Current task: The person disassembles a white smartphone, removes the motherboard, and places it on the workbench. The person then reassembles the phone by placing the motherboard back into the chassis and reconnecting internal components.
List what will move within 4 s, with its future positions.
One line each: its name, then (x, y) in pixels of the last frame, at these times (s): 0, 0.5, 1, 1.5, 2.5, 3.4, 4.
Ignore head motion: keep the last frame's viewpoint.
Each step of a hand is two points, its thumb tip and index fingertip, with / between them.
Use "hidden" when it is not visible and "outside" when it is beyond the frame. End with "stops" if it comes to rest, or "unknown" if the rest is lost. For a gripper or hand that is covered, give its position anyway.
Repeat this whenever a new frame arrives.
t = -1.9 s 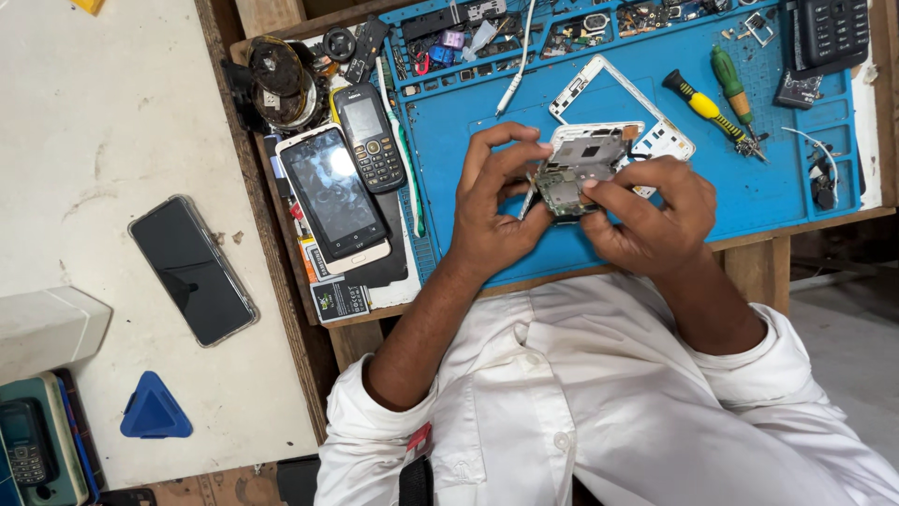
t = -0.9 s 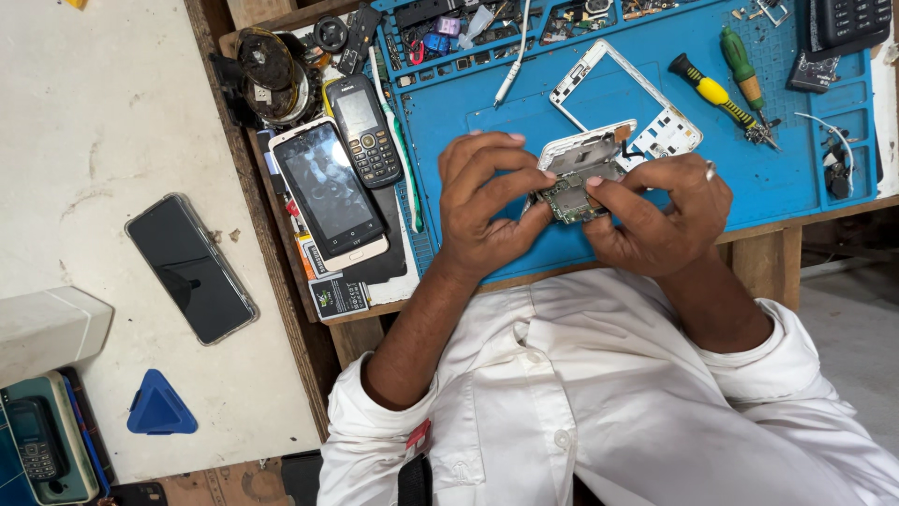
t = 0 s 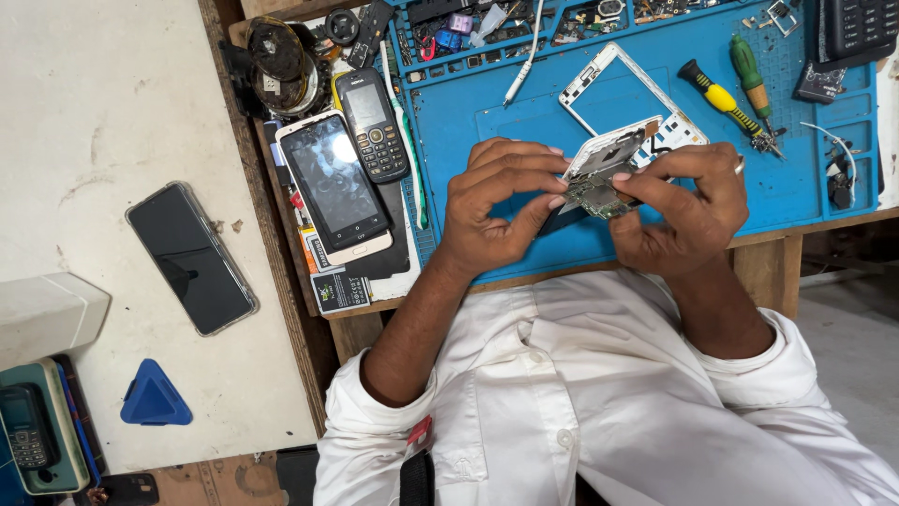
white smartphone chassis with display: (607, 150) (611, 149) (609, 153) (609, 156) (607, 160) (600, 176) (595, 180)
green phone motherboard: (600, 194) (599, 194) (594, 199) (595, 199) (592, 201) (592, 216) (591, 216)
left hand: (561, 195)/(559, 187) (576, 208)/(565, 183) (570, 207)/(575, 180) (569, 205)/(577, 181) (566, 206)/(572, 185) (559, 210)/(571, 193) (565, 209)/(559, 195)
right hand: (615, 200)/(623, 180) (616, 197)/(622, 177) (618, 198)/(617, 186) (619, 197)/(614, 188) (618, 200)/(613, 190) (581, 219)/(586, 197) (577, 221)/(588, 202)

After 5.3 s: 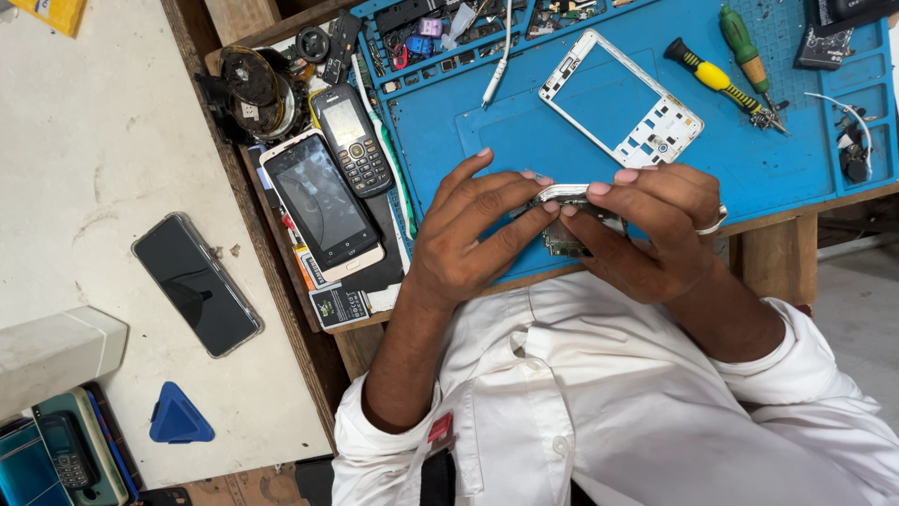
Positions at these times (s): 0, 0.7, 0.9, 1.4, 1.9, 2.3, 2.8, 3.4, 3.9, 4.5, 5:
white smartphone chassis with display: (573, 195) (564, 184) (566, 184) (573, 185) (588, 194) (592, 198) (591, 185) (588, 182) (588, 185) stops
green phone motherboard: (569, 232) (565, 219) (566, 218) (577, 216) (587, 225) (591, 225) (593, 219) (589, 218) stops
left hand: (548, 225)/(554, 209) (545, 210)/(523, 198) (543, 214)/(520, 200) (553, 213)/(525, 196) (556, 220)/(539, 211) (551, 225)/(541, 229) (559, 218)/(542, 213) (557, 216)/(540, 205) (560, 221)/(538, 210) stops
right hand: (556, 223)/(566, 215) (554, 221)/(562, 202) (551, 218)/(564, 204) (550, 214)/(558, 197) (561, 218)/(570, 204) (561, 226)/(570, 210) (573, 208)/(575, 200) (566, 217)/(569, 204) (568, 219)/(573, 199) (577, 214)/(571, 204) (590, 218)/(570, 208)

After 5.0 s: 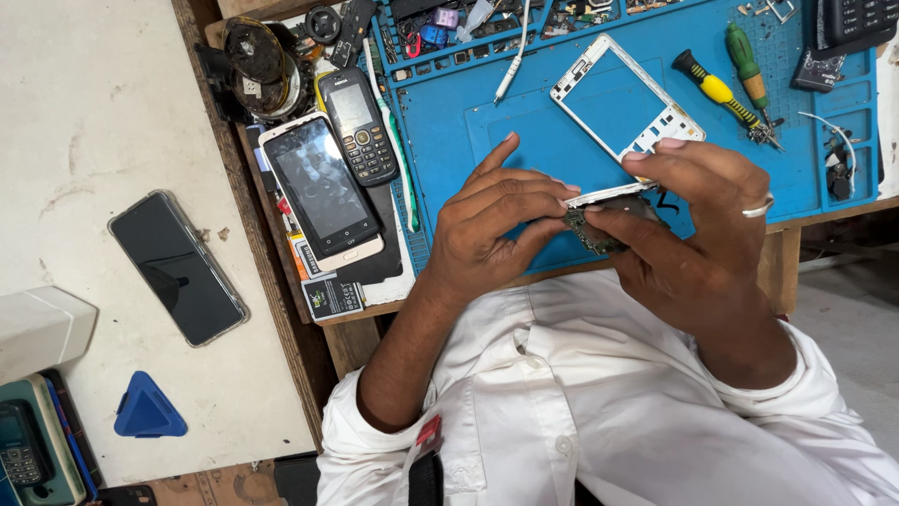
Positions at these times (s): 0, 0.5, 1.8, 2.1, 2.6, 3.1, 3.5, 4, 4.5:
green phone motherboard: (605, 226) (604, 234) (587, 218) (584, 217) (587, 225) (590, 227) stops
left hand: (574, 229)/(562, 213) (571, 221)/(563, 210) (566, 221)/(562, 180) (567, 222)/(563, 184) (570, 222)/(567, 184) (573, 231)/(570, 193) (571, 229)/(568, 195) stops
right hand: (608, 222)/(594, 211) (584, 242)/(584, 229) (596, 216)/(592, 217) (593, 218)/(588, 217) (593, 216)/(575, 209) (589, 221)/(586, 210) (594, 223)/(585, 210) (620, 208)/(608, 212) (613, 216)/(603, 224)

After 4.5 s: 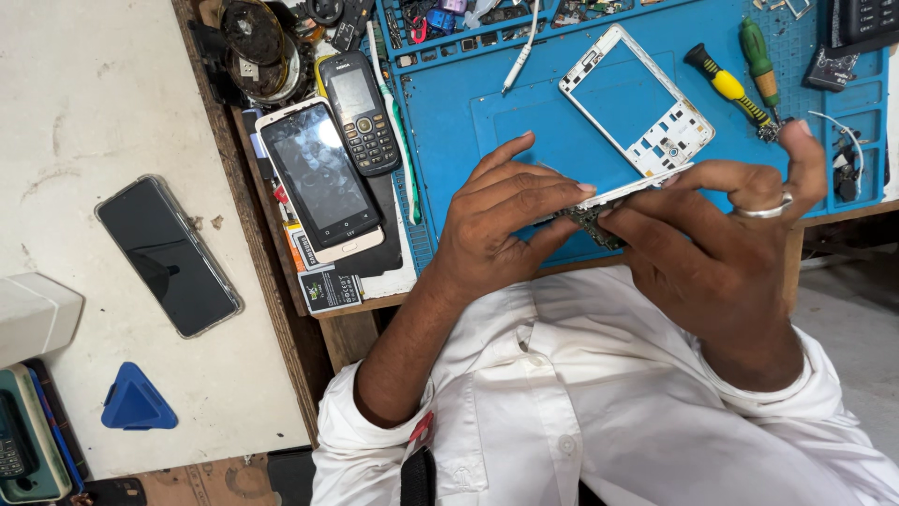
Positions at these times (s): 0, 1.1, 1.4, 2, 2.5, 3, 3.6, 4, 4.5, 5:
left hand: (585, 227)/(583, 196) (581, 220)/(582, 194) (577, 220)/(583, 194) (575, 214)/(579, 190) (582, 220)/(584, 191) (580, 221)/(584, 190) (576, 215)/(579, 186) (574, 213)/(578, 189) (578, 208)/(581, 186) (584, 212)/(591, 185)
right hand: (624, 212)/(614, 220) (594, 221)/(592, 217) (594, 217)/(592, 220) (590, 217)/(585, 214) (590, 216)/(594, 208) (595, 220)/(601, 208) (594, 214)/(594, 204) (596, 217)/(590, 207) (595, 211)/(590, 209) (609, 206)/(609, 204)

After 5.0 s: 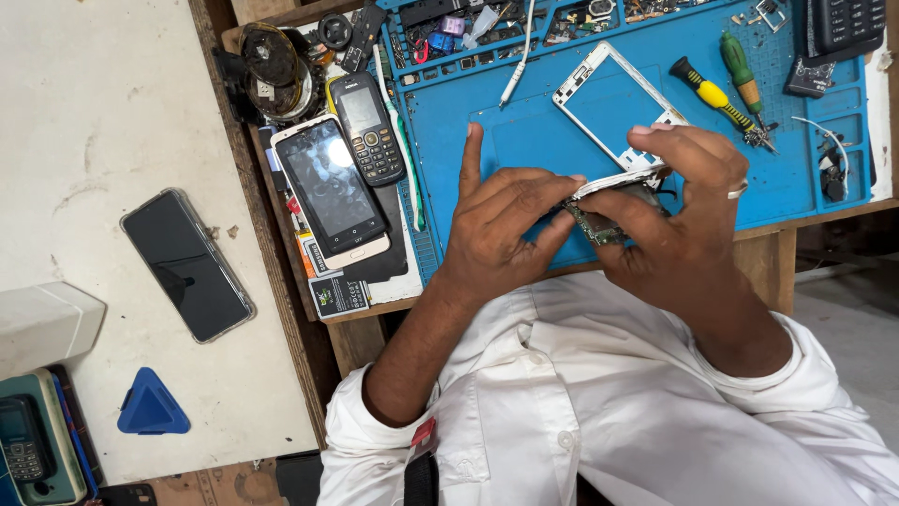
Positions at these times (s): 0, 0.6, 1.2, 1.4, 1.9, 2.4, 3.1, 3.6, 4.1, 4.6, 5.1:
white smartphone chassis with display: (618, 180) (613, 179) (604, 183) (596, 187) (612, 188) (614, 192) (607, 185) (598, 155) (593, 157) (605, 184) (620, 204)
green phone motherboard: (604, 218) (603, 215) (597, 220) (596, 220) (591, 223) (591, 227) (601, 213) (591, 185) (584, 182) (591, 210) (595, 232)
left hand: (573, 211)/(577, 185) (573, 210)/(572, 183) (571, 213)/(568, 186) (569, 216)/(566, 190) (572, 217)/(566, 194) (573, 220)/(570, 199) (582, 232)/(572, 199) (576, 217)/(563, 168) (567, 207)/(557, 158) (573, 216)/(569, 189) (571, 227)/(577, 207)
right hand: (596, 205)/(593, 202) (602, 212)/(595, 202) (587, 219)/(591, 205) (585, 228)/(586, 209) (596, 221)/(589, 214) (598, 222)/(594, 215) (626, 208)/(635, 206) (617, 176)/(603, 170) (597, 197)/(616, 172) (606, 221)/(622, 211) (616, 229)/(616, 234)

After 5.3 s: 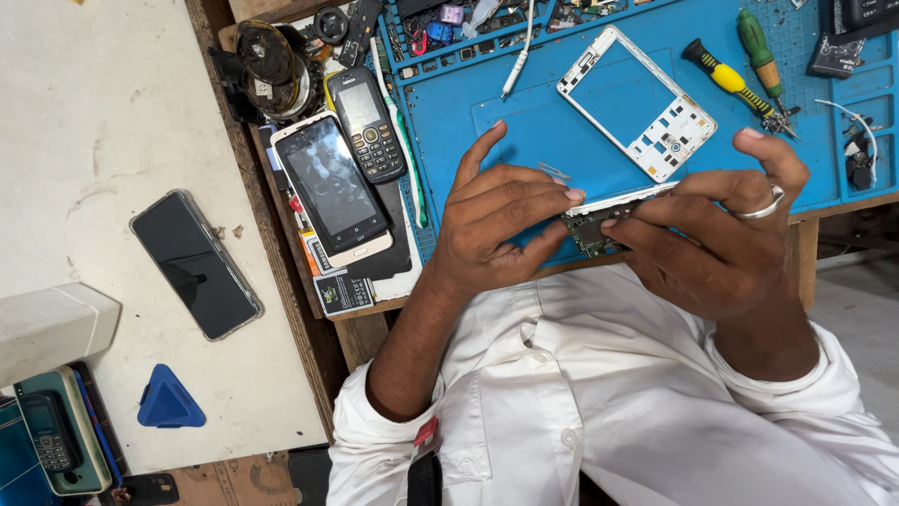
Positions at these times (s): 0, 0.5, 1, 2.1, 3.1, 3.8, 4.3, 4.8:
white smartphone chassis with display: (621, 200) (622, 203) (623, 207) (620, 214) (622, 211) (616, 207) (606, 197) (603, 191)
left hand: (572, 222)/(575, 202) (572, 224)/(576, 207) (575, 229)/(580, 208) (581, 232)/(585, 211) (579, 229)/(583, 209) (577, 228)/(577, 205) (580, 223)/(579, 187) (576, 219)/(576, 183)
right hand: (614, 226)/(615, 231) (615, 225)/(617, 228) (609, 239)/(616, 241) (610, 246)/(621, 245) (583, 245)/(592, 229) (576, 239)/(589, 218) (580, 229)/(594, 211) (574, 233)/(587, 211)

